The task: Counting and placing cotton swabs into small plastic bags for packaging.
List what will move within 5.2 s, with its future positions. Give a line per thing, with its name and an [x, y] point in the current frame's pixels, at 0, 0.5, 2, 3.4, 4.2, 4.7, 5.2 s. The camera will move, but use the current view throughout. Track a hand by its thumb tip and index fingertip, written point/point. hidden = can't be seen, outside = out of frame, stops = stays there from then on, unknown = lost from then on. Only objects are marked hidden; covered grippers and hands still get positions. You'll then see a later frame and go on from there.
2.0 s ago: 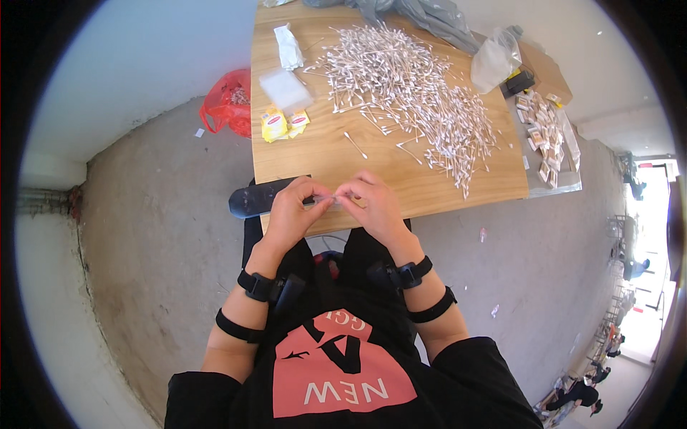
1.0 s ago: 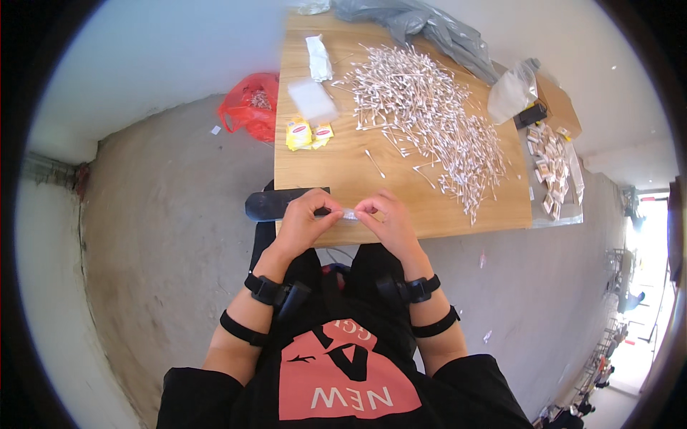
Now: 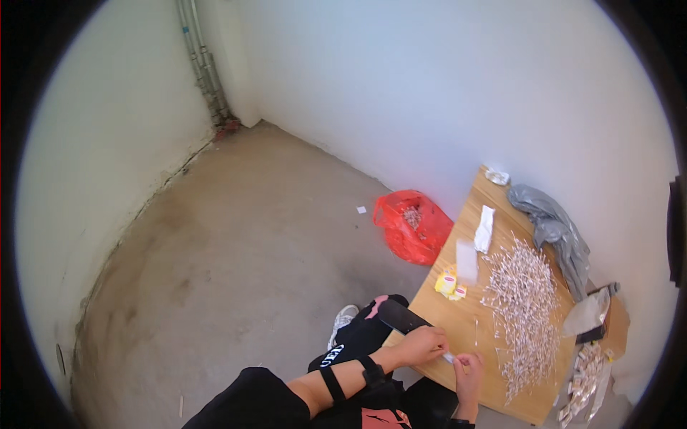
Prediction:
small filled bag of cotton swabs: [449, 357] [459, 353] [457, 343] [451, 345] [448, 346] [448, 345] [443, 351]
left hand: [444, 352]/[441, 349] [455, 353]/[452, 348] [455, 344]/[452, 342] [448, 342]/[446, 338] [440, 342]/[439, 339] stops
right hand: [455, 362]/[459, 361] [461, 355]/[464, 353] [462, 346]/[465, 346] [456, 348]/[458, 344] [458, 353]/[460, 351] [457, 349]/[458, 345] [451, 349]/[446, 348]

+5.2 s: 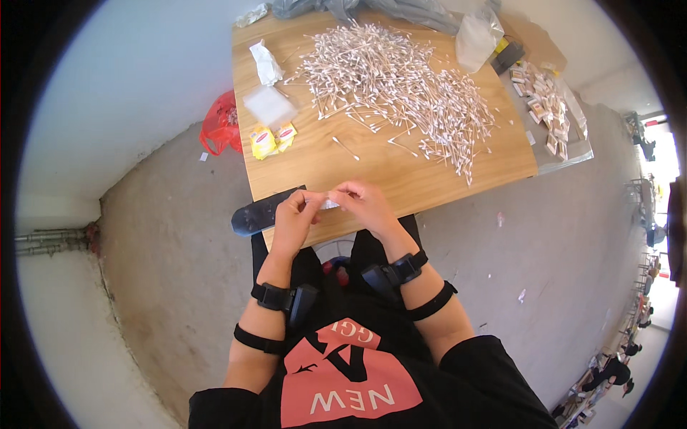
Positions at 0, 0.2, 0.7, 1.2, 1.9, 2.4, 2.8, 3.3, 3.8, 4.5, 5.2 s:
small filled bag of cotton swabs: [330, 203] [325, 201] [323, 198] [317, 200] [340, 194] [333, 227] hidden hidden hidden hidden hidden
left hand: [321, 200]/[323, 202] [311, 193]/[311, 192] [319, 204]/[321, 192] [317, 208]/[314, 197] [331, 214]/[317, 186] [333, 214]/[323, 201] [325, 210]/[318, 197] [323, 215]/[317, 206] [330, 219]/[324, 209] [320, 225]/[315, 212] [338, 212]/[336, 203]
right hand: [332, 195]/[330, 197] [326, 191]/[326, 196] [324, 186]/[323, 191] [329, 202]/[329, 197] [346, 207]/[339, 195] [347, 230]/[342, 230] [542, 167]/[538, 160] unknown

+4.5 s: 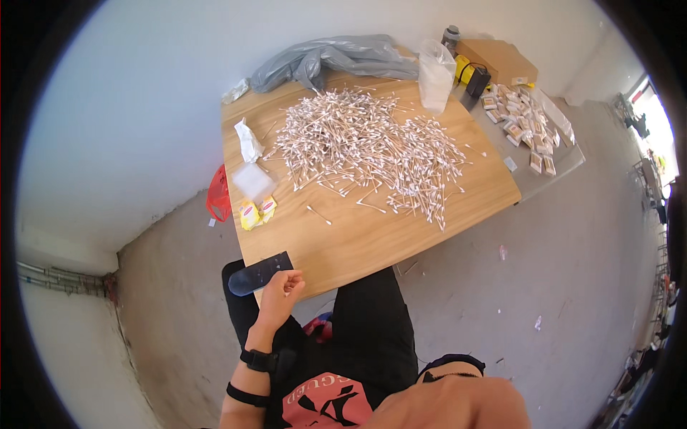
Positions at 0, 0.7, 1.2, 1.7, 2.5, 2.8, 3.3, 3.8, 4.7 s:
left hand: [303, 284]/[299, 273] [319, 272]/[317, 263] [315, 274]/[311, 265] [315, 271]/[313, 261] [310, 275]/[308, 266] [301, 272]/[299, 262] [307, 271]/[304, 260] [305, 271]/[304, 262] [310, 268]/[308, 260]

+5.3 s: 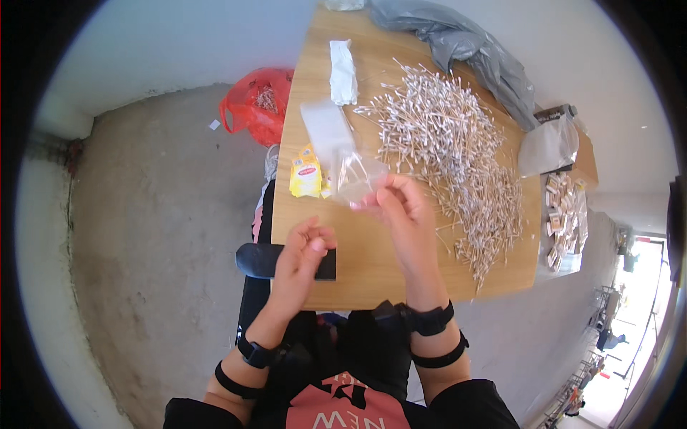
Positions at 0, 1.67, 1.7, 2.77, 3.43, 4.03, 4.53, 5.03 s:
small empty clear plastic bag: [357, 179] [349, 273] [350, 271] [326, 301] [266, 294] [234, 264] [237, 262] [276, 264]
left hand: [318, 240]/[322, 220] [331, 284]/[328, 285] [331, 284]/[329, 285] [329, 312]/[329, 268] [281, 300]/[265, 270] [244, 270]/[231, 242] [247, 271]/[232, 239] [274, 282]/[279, 241]
right hand: [382, 190]/[374, 183] [332, 298]/[331, 281] [332, 297]/[332, 280] [331, 290]/[326, 283] [320, 284]/[313, 281] [369, 277]/[363, 270] [365, 277]/[359, 271] [388, 244]/[401, 231]

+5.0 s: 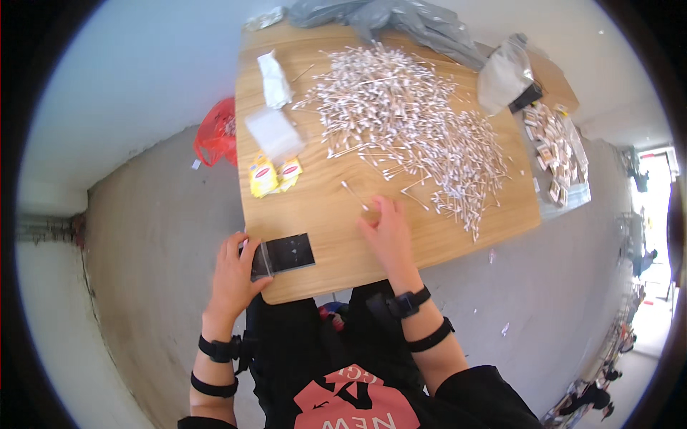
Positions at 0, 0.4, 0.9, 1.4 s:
bunch of cotton swabs: hidden hidden [379, 96] [383, 61]
left hand: [264, 281]/[257, 241] [324, 249]/[315, 199] [367, 80]/[339, 87] [386, 65]/[382, 66]
right hand: [362, 219]/[372, 202] [373, 145]/[383, 129] [401, 76]/[414, 84] [402, 69]/[405, 52]

